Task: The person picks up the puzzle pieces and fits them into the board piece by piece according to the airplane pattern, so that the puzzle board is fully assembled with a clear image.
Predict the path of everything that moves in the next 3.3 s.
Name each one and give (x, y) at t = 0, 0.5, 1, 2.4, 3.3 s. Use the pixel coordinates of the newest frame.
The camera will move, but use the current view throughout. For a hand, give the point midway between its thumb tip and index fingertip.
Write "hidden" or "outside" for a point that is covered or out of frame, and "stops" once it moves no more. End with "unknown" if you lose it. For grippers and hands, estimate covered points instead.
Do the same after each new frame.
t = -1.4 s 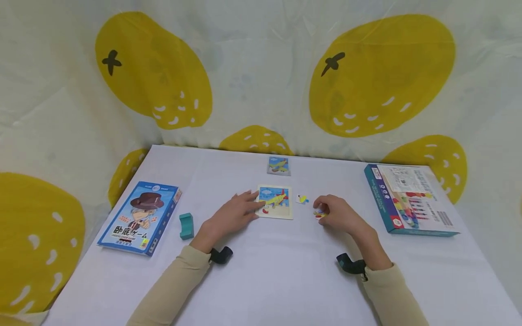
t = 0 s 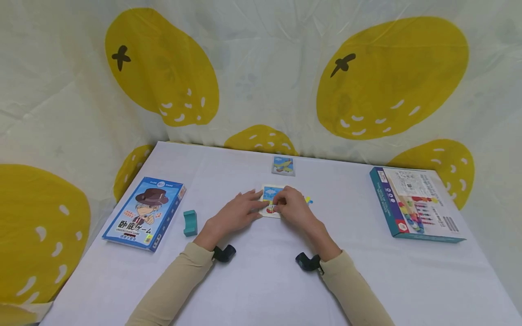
yellow and blue puzzle piece: (308, 200) (308, 199) (307, 199) (291, 203) (284, 209)
right hand: (279, 208) (285, 207) (310, 200) (299, 206) (293, 209)

